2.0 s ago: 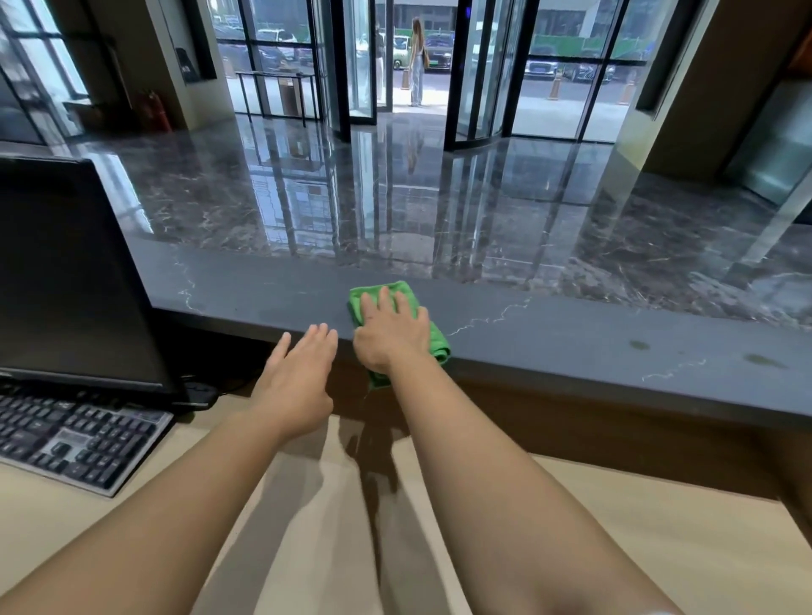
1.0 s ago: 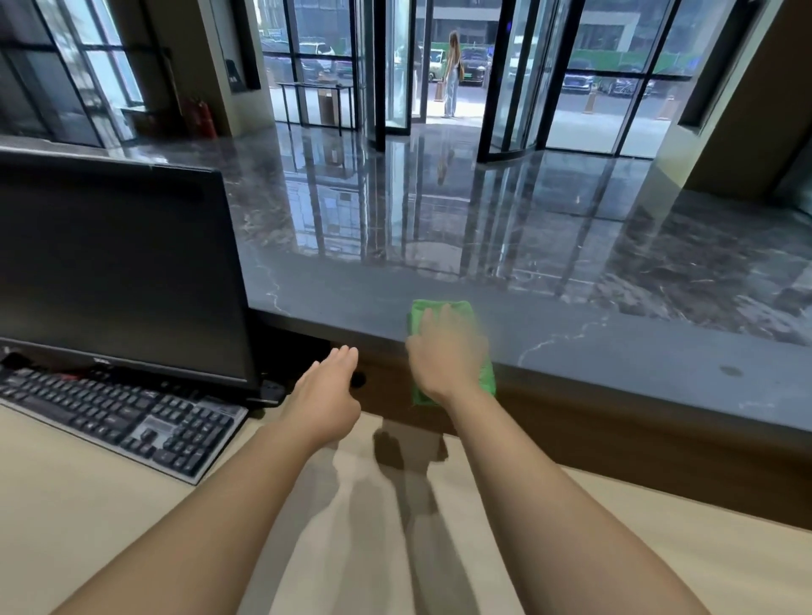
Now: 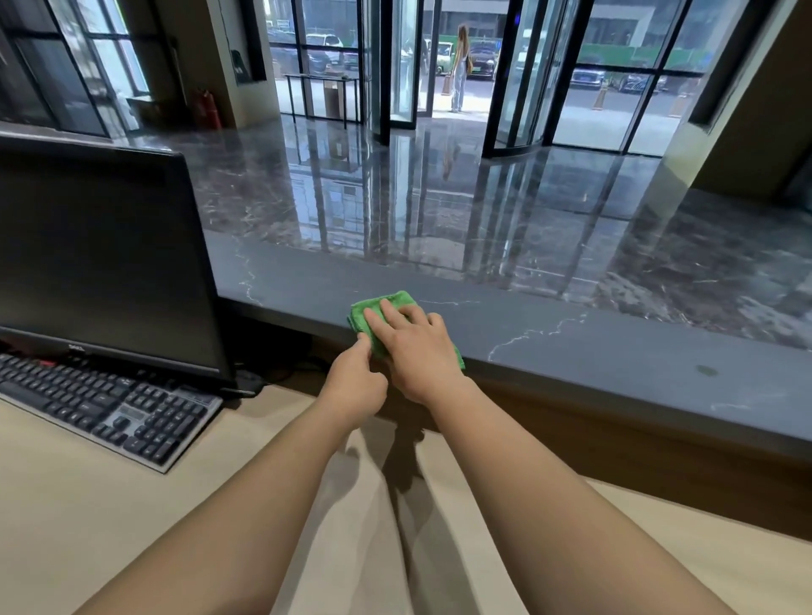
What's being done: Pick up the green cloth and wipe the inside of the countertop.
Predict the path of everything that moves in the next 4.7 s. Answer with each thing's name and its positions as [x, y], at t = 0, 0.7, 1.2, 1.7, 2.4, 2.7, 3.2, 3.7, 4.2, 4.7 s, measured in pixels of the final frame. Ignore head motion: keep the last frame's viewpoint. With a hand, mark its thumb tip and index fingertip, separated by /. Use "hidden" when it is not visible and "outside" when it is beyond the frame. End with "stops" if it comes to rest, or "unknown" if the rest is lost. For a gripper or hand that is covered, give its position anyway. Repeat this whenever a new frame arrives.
green cloth: [400, 332] [667, 399] [811, 412] [775, 379] [715, 360] outside outside outside outside outside
left hand: [369, 383]/[374, 326] [642, 418]/[647, 404] [651, 410]/[648, 385] [630, 409]/[656, 365] [644, 405]/[643, 380] [687, 419]/[691, 385] [801, 443]/[811, 414] outside [792, 445]/outside outside
right hand: [389, 352]/[366, 301] [658, 408]/[635, 355] [770, 388]/[776, 356] [768, 362]/[761, 329] [705, 344]/[697, 313] outside outside [798, 385]/[798, 341] outside outside

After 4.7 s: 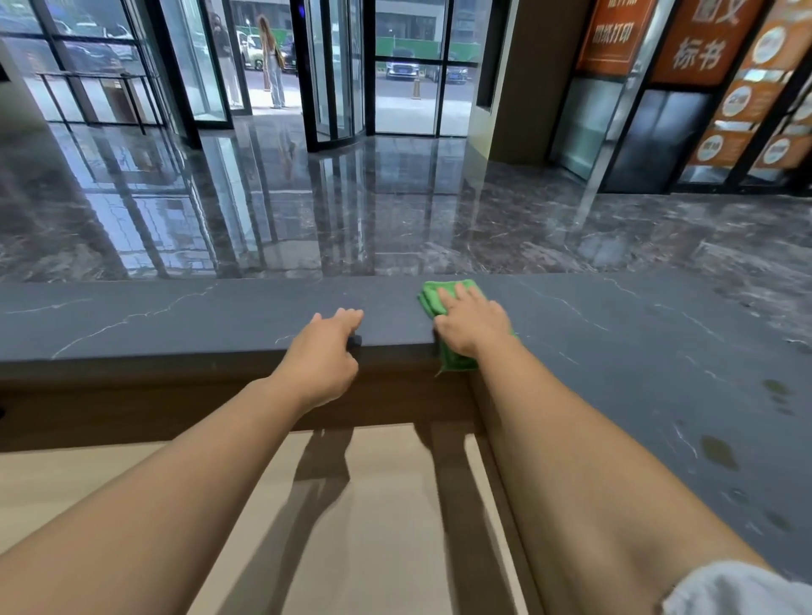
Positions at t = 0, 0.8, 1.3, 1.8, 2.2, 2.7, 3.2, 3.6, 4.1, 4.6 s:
green cloth: [455, 321] [550, 410] [569, 430] [550, 360] [635, 312] [512, 322] [634, 298] [511, 303] [619, 300] [635, 291]
left hand: [335, 349]/[357, 300] [425, 458]/[470, 388] [515, 489]/[550, 414] [599, 422]/[589, 381] [602, 408]/[574, 385] [606, 403]/[575, 387] [625, 401]/[603, 357] [621, 401]/[596, 357] [625, 396]/[608, 356] [650, 378]/[639, 363]
right hand: [444, 313]/[442, 282] [547, 408]/[538, 362] [563, 433]/[546, 373] [546, 366]/[524, 326] [634, 310]/[620, 283] [507, 329]/[488, 296] [625, 297]/[615, 269] [511, 301]/[493, 275] [607, 303]/[599, 273] [629, 289]/[618, 262]

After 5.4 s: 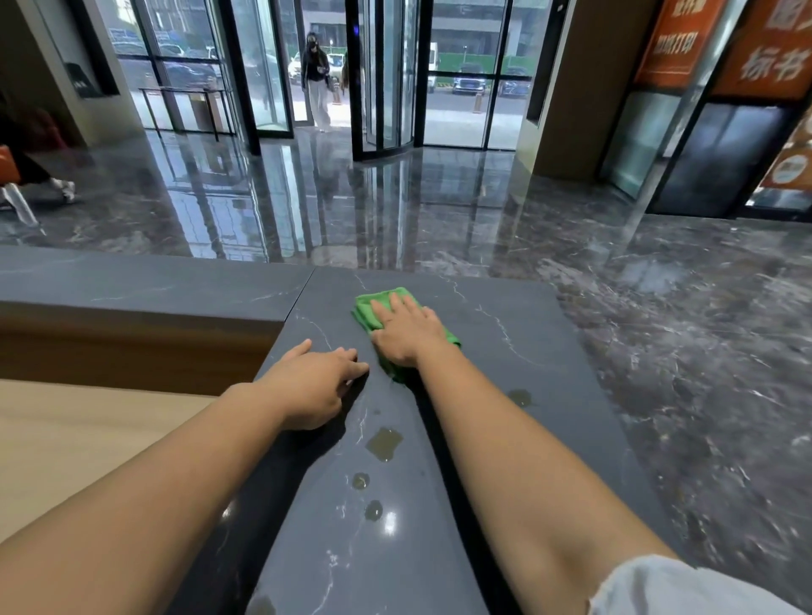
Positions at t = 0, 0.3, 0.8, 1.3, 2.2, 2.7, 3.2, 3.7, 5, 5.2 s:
green cloth: [397, 327] [544, 334] [360, 362] [551, 388] [508, 424] [529, 448] [442, 434] [562, 476] [425, 580] [396, 586]
left hand: [336, 381]/[372, 355] [345, 384]/[384, 357] [282, 413]/[321, 392] [288, 428]/[319, 419] [238, 481]/[276, 455] [238, 489]/[283, 451] [248, 477]/[274, 457] [233, 487]/[254, 480] outside/[280, 521] outside/[281, 527]
right hand: [381, 329]/[377, 296] [533, 332]/[539, 303] [333, 366]/[338, 322] [536, 387]/[545, 349] [483, 422]/[492, 374] [489, 445]/[511, 396] [416, 432]/[426, 378] [527, 470]/[535, 417] [380, 575]/[387, 507] [364, 584]/[361, 518]

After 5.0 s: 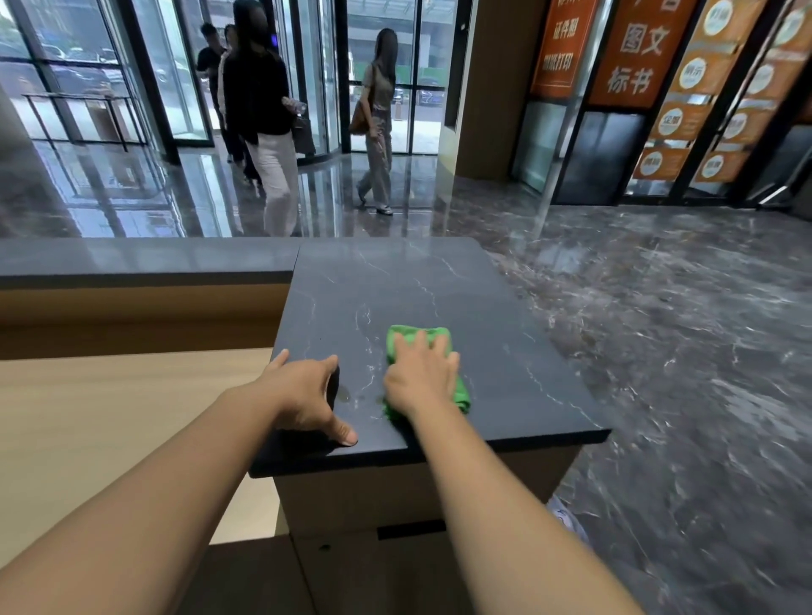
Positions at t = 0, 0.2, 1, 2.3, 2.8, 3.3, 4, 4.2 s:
green cloth: [424, 366] [409, 371] [435, 386] [523, 372] [476, 318] [343, 276] [416, 274] [381, 280]
left hand: [367, 431]/[339, 349] [368, 431]/[339, 353] [369, 431]/[342, 365] [355, 440]/[317, 378] [310, 332]/[301, 306] [275, 318]/[274, 308] [276, 309]/[284, 302] [274, 299]/[285, 300]
right hand: [400, 364]/[397, 339] [393, 368]/[384, 346] [412, 382]/[414, 353] [508, 369]/[506, 345] [463, 314]/[466, 295] [330, 270]/[327, 264] [407, 273]/[408, 260] [365, 275]/[366, 267]

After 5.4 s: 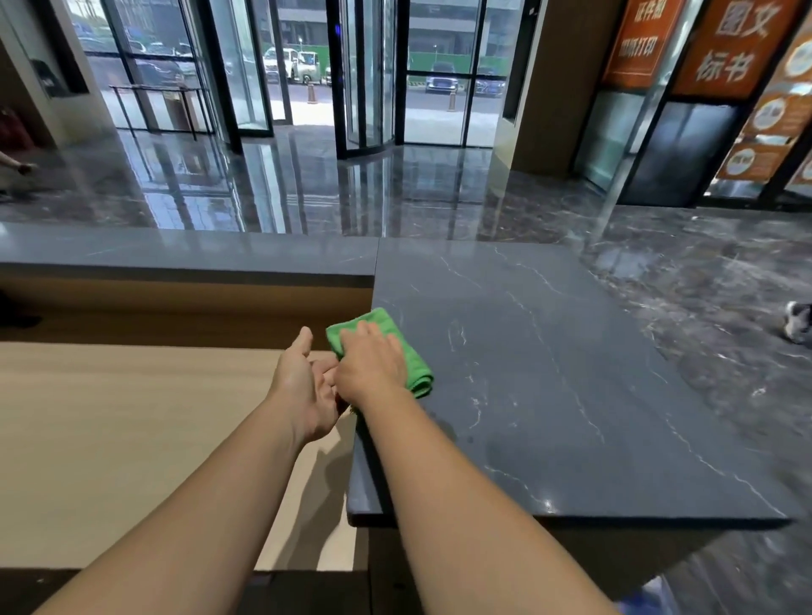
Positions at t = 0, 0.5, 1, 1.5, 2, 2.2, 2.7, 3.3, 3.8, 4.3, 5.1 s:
green cloth: [379, 351] [514, 347] [424, 384] [508, 383] [462, 412] [383, 430] [577, 427] [365, 458] [667, 463] [432, 478] [383, 455]
left hand: [315, 328]/[364, 359] [312, 342]/[346, 379] [305, 363]/[345, 407] [291, 376]/[338, 419] [294, 376]/[343, 419] [290, 380]/[338, 429] [300, 385]/[333, 427] [303, 396]/[340, 461] [326, 396]/[336, 424] [294, 400]/[319, 440] [313, 372]/[365, 436]
right hand: [341, 359]/[342, 335] [506, 347]/[497, 333] [406, 370]/[410, 360] [501, 374]/[489, 356] [446, 396]/[444, 386] [358, 411]/[362, 399] [572, 419]/[560, 383] [336, 448]/[338, 418] [662, 453]/[652, 414] [411, 457]/[415, 440] [321, 478]/[330, 426]

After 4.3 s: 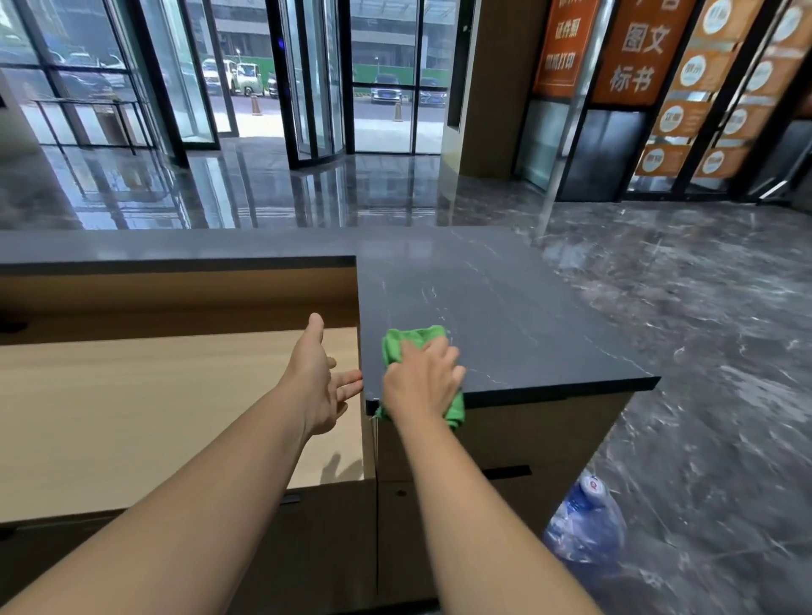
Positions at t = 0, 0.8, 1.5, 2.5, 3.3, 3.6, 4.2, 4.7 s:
green cloth: [420, 372] [382, 367] [370, 292] [370, 308] [376, 379] [388, 380] [504, 370] [603, 363]
left hand: [320, 317]/[334, 360] [327, 305]/[366, 357] [327, 241]/[363, 279] [332, 257]/[363, 290] [348, 376]/[358, 359] [391, 392]/[385, 362] [520, 390]/[502, 355] [613, 379]/[589, 356]
right hand: [404, 357]/[405, 350] [339, 384]/[339, 352] [338, 301]/[339, 281] [337, 322]/[343, 293] [377, 416]/[356, 367] [396, 431]/[379, 371] [505, 413]/[499, 361] [603, 385]/[594, 337]

